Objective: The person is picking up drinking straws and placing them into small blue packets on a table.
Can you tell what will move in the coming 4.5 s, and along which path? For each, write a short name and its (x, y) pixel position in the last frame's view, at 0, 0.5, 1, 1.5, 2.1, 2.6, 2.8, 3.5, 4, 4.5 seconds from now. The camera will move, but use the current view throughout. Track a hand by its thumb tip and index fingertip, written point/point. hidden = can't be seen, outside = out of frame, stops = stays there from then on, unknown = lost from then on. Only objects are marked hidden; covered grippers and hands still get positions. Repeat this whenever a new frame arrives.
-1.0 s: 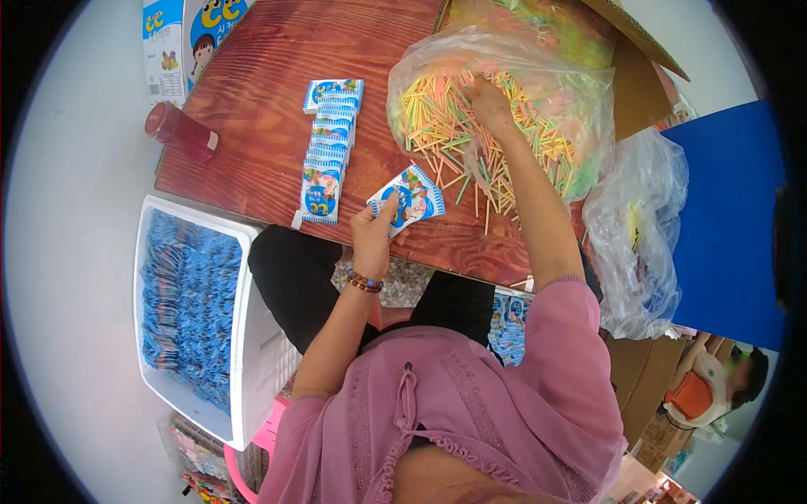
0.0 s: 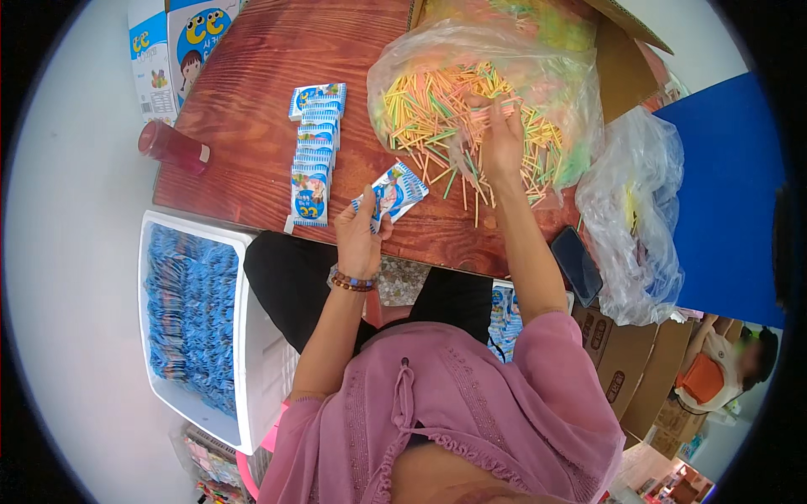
small blue packet: (390, 198) (385, 191) (382, 187) (372, 187) (365, 198) (362, 210) (366, 208) (360, 206) (321, 197) (315, 186)
bunch of pastel straws: (494, 110) (441, 150) (428, 166) hidden hidden hidden hidden hidden hidden hidden
small pinch of green straws: hidden hidden hidden hidden hidden (383, 199) (367, 201) hidden hidden hidden
left hand: (368, 189)/(380, 201) (359, 180)/(376, 189) (356, 181)/(373, 182) (341, 185)/(365, 177) (333, 200)/(354, 188) (327, 208)/(348, 194) (332, 204)/(353, 190) (341, 216)/(348, 193) (324, 224)/(284, 212) (343, 194)/(285, 178)
right hand: (491, 106)/(477, 102) (453, 139)/(435, 125) (424, 161)/(416, 140) (419, 149)/(401, 125) (457, 185)/(465, 180) (411, 190)/(409, 183) (380, 189)/(378, 183) (366, 204)/(362, 192) (333, 188)/(336, 185) (317, 142)/(322, 133)

